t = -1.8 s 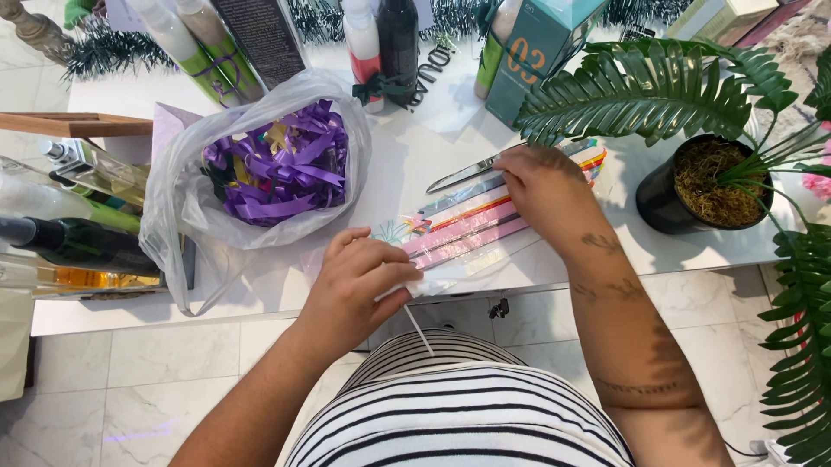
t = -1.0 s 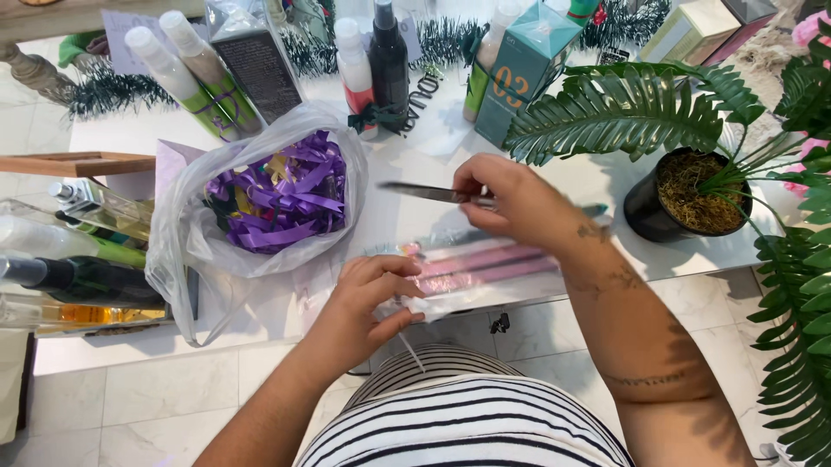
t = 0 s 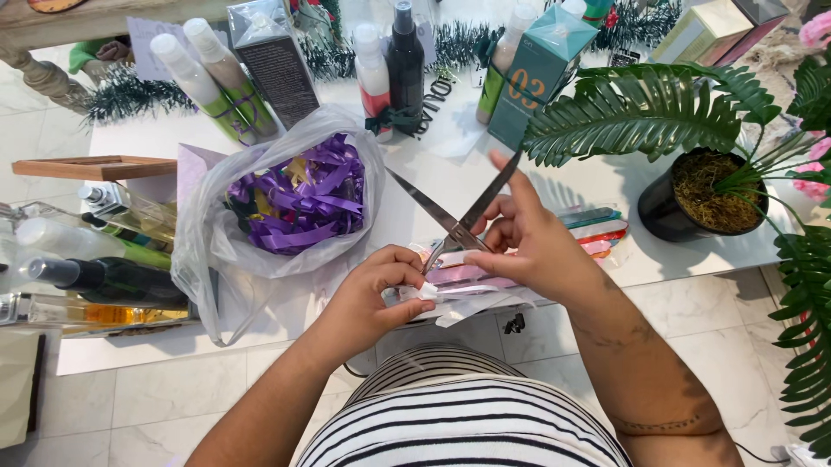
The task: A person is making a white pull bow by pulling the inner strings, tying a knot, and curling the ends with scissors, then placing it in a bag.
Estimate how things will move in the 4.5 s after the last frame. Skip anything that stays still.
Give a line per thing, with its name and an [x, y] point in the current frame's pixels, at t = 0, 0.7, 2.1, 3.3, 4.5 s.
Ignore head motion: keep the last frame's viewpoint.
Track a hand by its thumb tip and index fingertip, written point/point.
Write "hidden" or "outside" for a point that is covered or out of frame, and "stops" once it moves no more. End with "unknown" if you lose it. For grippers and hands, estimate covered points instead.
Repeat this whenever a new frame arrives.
metal scissors: [460, 233] [460, 213] [485, 293] [441, 295] [447, 312]
white ribbon pull bow: [423, 294] [417, 294] [395, 295] [422, 310] [424, 333]
left hand: [432, 306]/[426, 291] [423, 301]/[424, 287] [397, 301]/[382, 289] [422, 320]/[416, 297] [413, 330]/[417, 324]
right hand: [469, 265]/[497, 154] [471, 209]/[460, 194] [480, 287]/[478, 299] [424, 300]/[448, 300] [425, 318]/[442, 327]

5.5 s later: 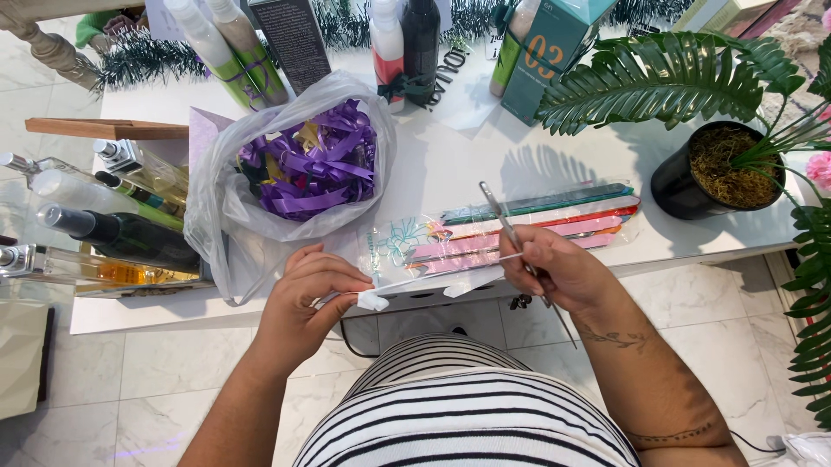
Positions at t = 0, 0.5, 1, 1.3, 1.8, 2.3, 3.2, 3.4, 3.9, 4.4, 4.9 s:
metal scissors: [525, 259] [623, 238] [561, 256] [545, 247] [504, 284] [521, 262] [552, 226] [543, 230] [614, 206] [538, 268] [464, 259]
white ribbon pull bow: [374, 300] [323, 285] [359, 254] [376, 216] [435, 211] [437, 214] [480, 269] [481, 273] [411, 256] [371, 205] [407, 249]
left hand: [365, 297]/[367, 291] [316, 289]/[322, 286] [348, 261]/[354, 248] [383, 236]/[393, 224] [444, 222]/[462, 223] [449, 215]/[463, 209] [481, 300]/[484, 253] [478, 283]/[472, 271] [402, 248]/[405, 242] [382, 241]/[383, 249] [411, 263]/[416, 264]
right hand: [526, 244]/[515, 266] [659, 209]/[612, 237] [560, 237]/[541, 250] [528, 256]/[525, 238] [469, 269]/[477, 247] [474, 231]/[478, 235] [494, 257]/[494, 250] [491, 257]/[490, 250] [605, 210]/[598, 184] [528, 269]/[517, 258] [437, 265]/[450, 252]

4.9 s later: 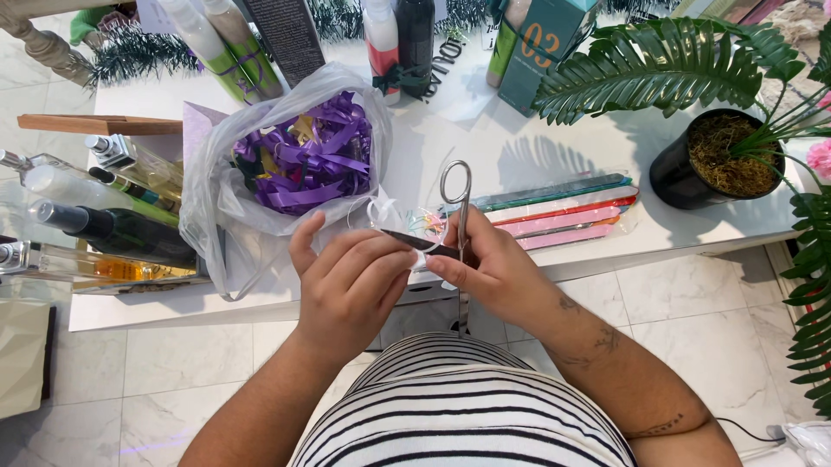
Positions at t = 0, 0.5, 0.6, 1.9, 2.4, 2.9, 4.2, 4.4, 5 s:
metal scissors: [462, 253] [452, 257] [450, 257] [461, 260] [505, 253] [639, 221] [535, 193] [515, 202] [459, 236]
white ribbon pull bow: [405, 244] [418, 253] [424, 258] [413, 271] [381, 271] [320, 259] [343, 267] [348, 263] [374, 262]
left hand: [409, 258]/[413, 259] [414, 263]/[412, 271] [414, 265]/[412, 274] [430, 274]/[425, 267] [392, 276]/[384, 274] [339, 265]/[331, 263] [335, 244]/[354, 263] [341, 238]/[360, 261] [371, 235]/[384, 260]
right hand: [435, 260]/[448, 247] [425, 254]/[439, 254] [427, 251]/[435, 258] [444, 250]/[441, 260] [499, 233]/[480, 252] [678, 171]/[615, 196] [495, 198]/[505, 167] [477, 211]/[479, 187] [418, 254]/[419, 223]

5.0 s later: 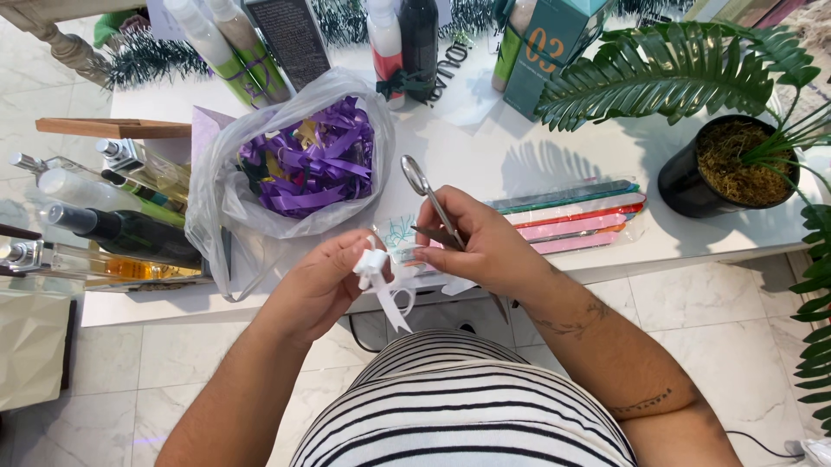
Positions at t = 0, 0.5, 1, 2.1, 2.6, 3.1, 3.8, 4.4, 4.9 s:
metal scissors: [458, 241] [510, 171] [476, 164] [488, 157] stops
white ribbon pull bow: [373, 266] [378, 232] [384, 228] [436, 240] [444, 270] [462, 270] [484, 263] [539, 183] [487, 196]
left hand: [369, 239]/[383, 264] [381, 238]/[373, 228] [368, 201]/[371, 210] [435, 261]/[429, 251] [434, 262]/[427, 260] [396, 252]/[400, 253] [475, 251]/[482, 234] [395, 313]/[397, 302] [495, 218]/[490, 168]
right hand: [417, 258]/[419, 227] [489, 176]/[486, 156] [471, 159]/[468, 150] [448, 256]/[442, 253] [470, 274]/[462, 275] [491, 271]/[482, 268] [507, 252]/[503, 257] [558, 172]/[552, 171] [486, 189]/[498, 150]

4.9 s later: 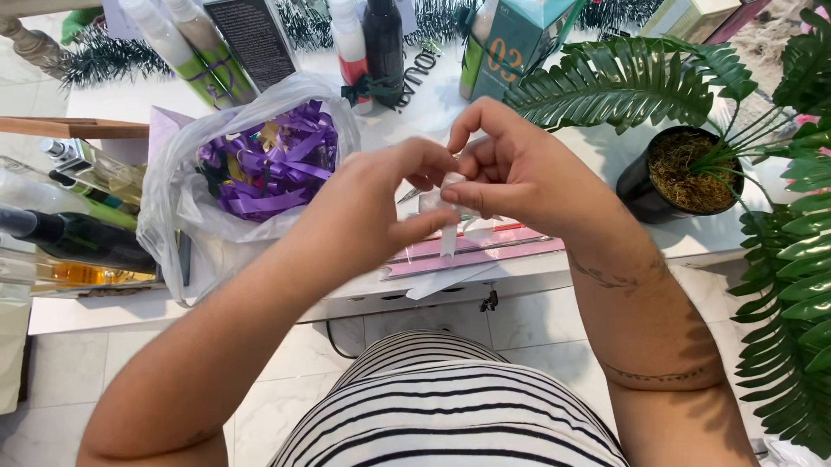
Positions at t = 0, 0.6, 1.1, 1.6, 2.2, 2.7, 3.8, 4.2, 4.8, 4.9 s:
metal scissors: [456, 163] [461, 164] [449, 175] [461, 166] [492, 233] [407, 253] [429, 251] [412, 245] [402, 257] [406, 260]
white ribbon pull bow: [447, 201] [409, 170] [374, 188] [336, 215] [282, 215] [300, 200] [321, 233] [339, 237] [356, 246] [353, 248]
left hand: [455, 222]/[449, 173] [411, 185]/[401, 170] [382, 191]/[375, 172] [334, 221]/[331, 207] [275, 217]/[274, 211] [295, 208]/[291, 198] [322, 240]/[313, 234] [333, 236]/[328, 232] [351, 252]/[340, 249] [348, 255]/[333, 252]
right hand: [444, 194]/[456, 155] [487, 174]/[481, 160] [461, 179]/[451, 157] [467, 180]/[465, 164] [484, 235]/[480, 242] [394, 255]/[384, 247] [406, 248]/[420, 242] [390, 247]/[405, 235] [388, 251]/[389, 254] [392, 251]/[391, 256]

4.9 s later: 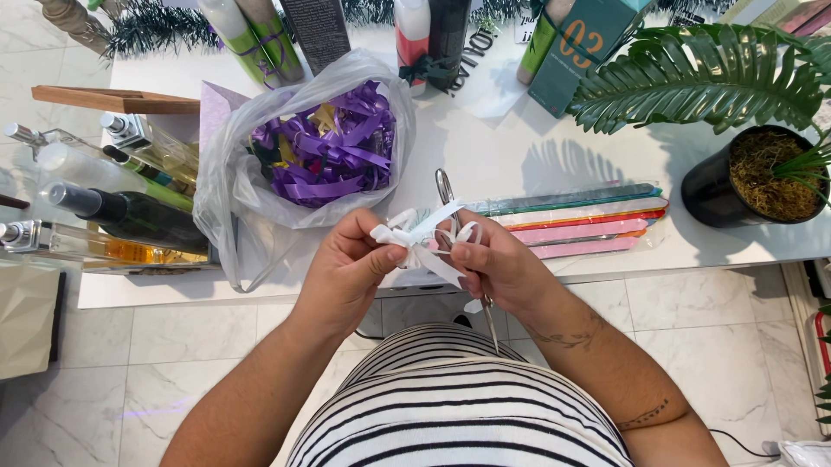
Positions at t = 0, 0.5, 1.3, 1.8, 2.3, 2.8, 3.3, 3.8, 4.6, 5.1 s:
metal scissors: [467, 256] [500, 260] [602, 228] [518, 181] [504, 166] [492, 156] stops
white ribbon pull bow: [410, 240] [403, 269] [295, 252] [328, 229] [321, 210] [307, 183] [277, 152] [287, 161] [268, 153] [248, 172]
flat white ribbon strip: [474, 306] [474, 306] [474, 306] [474, 306] [474, 306] [474, 306] [474, 306] [474, 306] [474, 306] [514, 273]
left hand: [405, 247]/[388, 243] [393, 274]/[375, 265] [293, 259]/[283, 253] [319, 230]/[299, 237] [315, 211]/[309, 216] [306, 173]/[283, 192] [267, 152]/[275, 129] [282, 168]/[283, 133] [269, 142]/[262, 137] [412, 304]/[417, 293]
right hand: [456, 247]/[447, 250] [507, 237]/[466, 249] [643, 184]/[594, 199] [506, 170]/[481, 165] [491, 178]/[471, 141] [491, 174]/[473, 139] [494, 173]/[478, 141] [493, 171]/[478, 141] [501, 171]/[493, 141] [535, 259]/[534, 251]

